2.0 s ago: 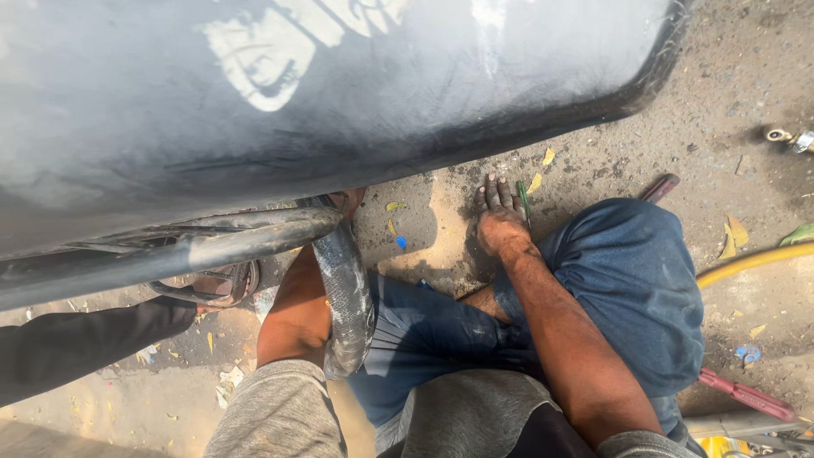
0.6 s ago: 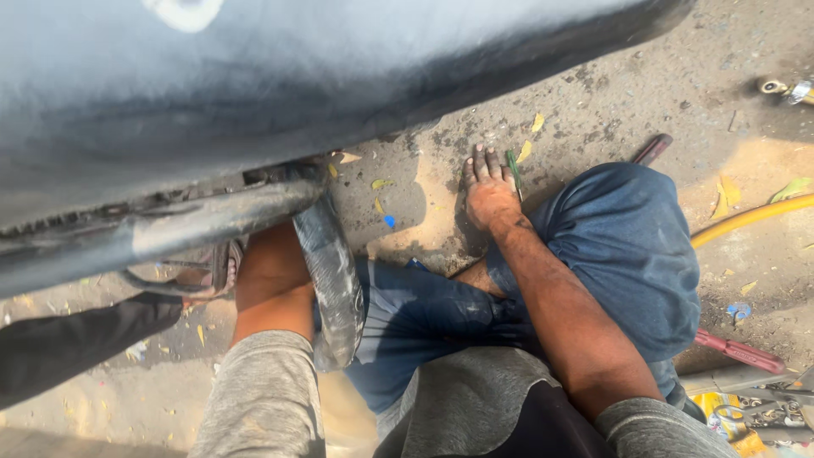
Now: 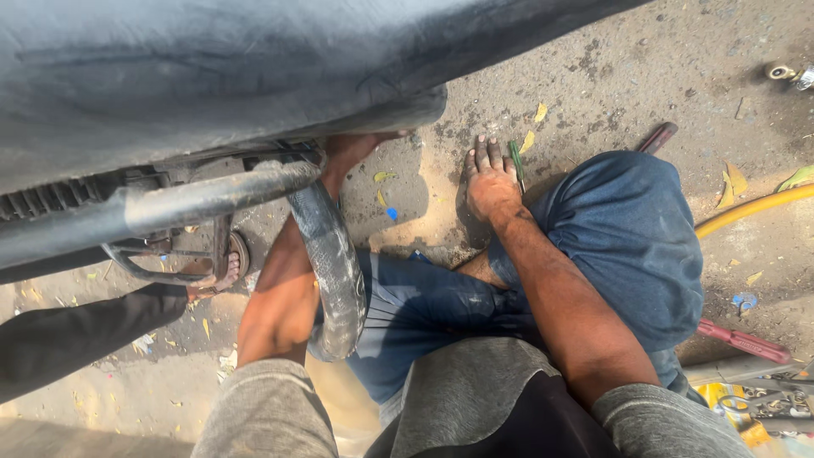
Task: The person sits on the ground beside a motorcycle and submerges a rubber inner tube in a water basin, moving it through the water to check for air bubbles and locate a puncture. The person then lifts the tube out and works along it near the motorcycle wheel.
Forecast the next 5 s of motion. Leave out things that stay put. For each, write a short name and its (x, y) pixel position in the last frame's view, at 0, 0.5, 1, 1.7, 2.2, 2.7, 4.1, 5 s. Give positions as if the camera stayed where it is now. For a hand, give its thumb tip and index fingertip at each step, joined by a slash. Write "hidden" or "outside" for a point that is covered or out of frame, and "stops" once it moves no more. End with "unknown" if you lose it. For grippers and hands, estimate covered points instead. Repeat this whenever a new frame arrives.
black rubber inner tube: (336, 267) (336, 267) (336, 267) (336, 267) (336, 267) (336, 267) (331, 289) (375, 236)
motorcycle rear wheel with dusty tire: (388, 112) (335, 126) hidden hidden (353, 116) (88, 120) stops
left hand: (407, 123)/(396, 82) (397, 123)/(397, 110) (339, 115)/(346, 104) (326, 102)/(331, 92) (347, 106)/(349, 100) (403, 148)/(405, 145) (344, 136)/(331, 109) (403, 109)/(393, 76)
right hand: (465, 187)/(467, 135) (466, 183)/(464, 134) (467, 189)/(468, 140) (478, 182)/(470, 141) (471, 180)/(465, 139) (469, 185)/(467, 140) (366, 127)/(361, 98) (391, 100)/(386, 69)

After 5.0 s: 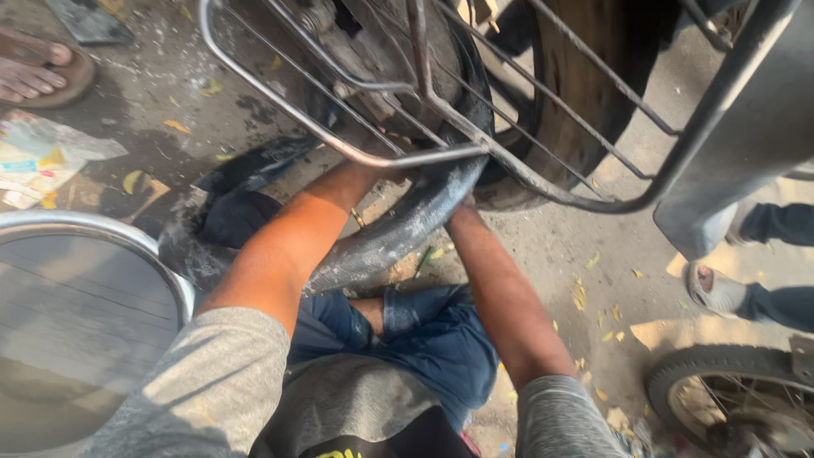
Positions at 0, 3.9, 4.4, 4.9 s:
black rubber inner tube: (388, 239) (455, 177) (452, 173) (447, 136)
motorcycle rear wheel with dusty tire: (579, 102) (577, 154) (582, 140) (575, 138)
right hand: (418, 167)/(428, 150) (479, 169)/(480, 158) (480, 164)/(474, 135) (475, 162)/(477, 132)

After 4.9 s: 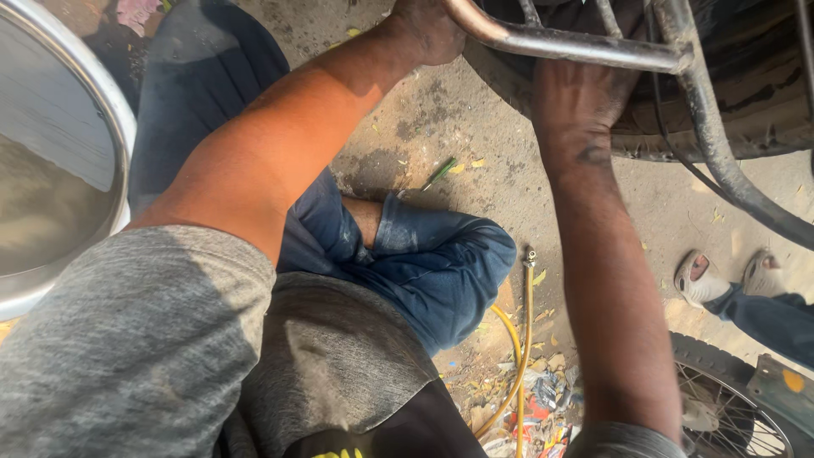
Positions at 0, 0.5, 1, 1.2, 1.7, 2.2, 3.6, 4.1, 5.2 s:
black rubber inner tube: (547, 15) (643, 4) outside outside outside outside outside outside outside
motorcycle rear wheel with dusty tire: (725, 83) (761, 75) (801, 37) (788, 50) outside outside outside stops
left hand: (488, 19)/(497, 18) outside (443, 87)/(490, 17) (465, 56)/outside (496, 6)/outside outside outside outside outside
right hand: (553, 68)/(575, 23) (497, 99)/(523, 54) (515, 85)/(525, 70) (518, 78)/(535, 51) (516, 74)/(530, 61) (498, 72)/(519, 39) outside outside outside

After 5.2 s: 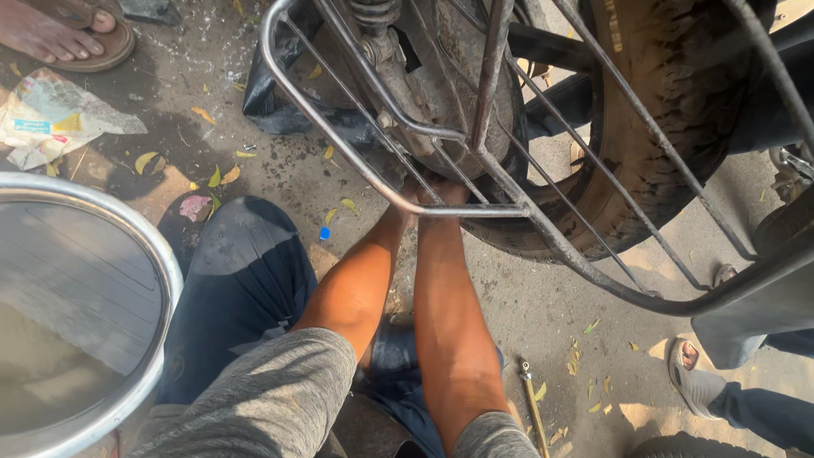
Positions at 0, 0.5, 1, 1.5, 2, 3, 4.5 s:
black rubber inner tube: (305, 120) (304, 128) (303, 126) (305, 124) (334, 156) (326, 153) (326, 151)
left hand: (440, 141)/(450, 144) (452, 146)/(462, 148) (441, 141)/(451, 140) (447, 148)/(458, 148) (375, 211)/(371, 204) (487, 163)/(481, 164) (497, 159)/(482, 150)
right hand: (455, 142)/(437, 130) (460, 147)/(442, 135) (457, 145)/(441, 136) (446, 154)/(433, 150) (461, 353)/(464, 340) (451, 339)/(460, 331) (447, 338)/(455, 331)

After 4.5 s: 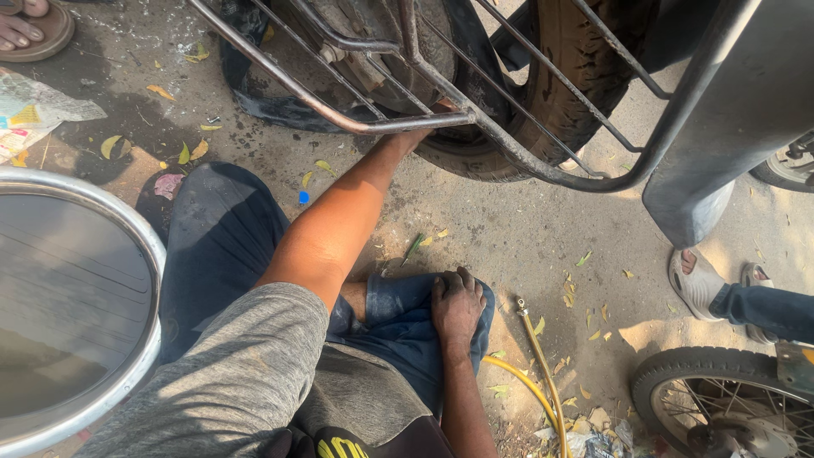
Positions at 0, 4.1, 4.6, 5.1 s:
right hand: (438, 282)/(446, 275) (419, 288)/(432, 283) stops

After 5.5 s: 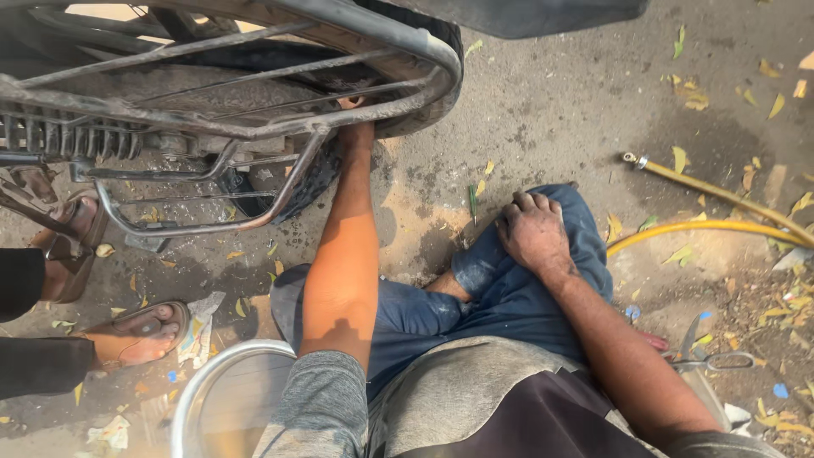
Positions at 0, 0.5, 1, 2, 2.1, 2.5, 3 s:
black rubber inner tube: (303, 191) (274, 206) (340, 166) (277, 175) (278, 174) (281, 175) (338, 171)
motorcycle rear wheel with dusty tire: (407, 76) (443, 28) outside outside outside outside outside
left hand: (366, 83)/(355, 83) (403, 179)/(400, 156) (318, 155)/(332, 145) (365, 98)/(343, 80) (378, 104)/(355, 94) (347, 161)/(336, 156) (333, 114)/(301, 108)
right hand: (500, 225)/(510, 209) (385, 150)/(367, 124) (421, 91)/(427, 84) (418, 91)/(417, 73) (415, 103)/(415, 81) (421, 120)/(415, 87) (416, 82)/(411, 71)

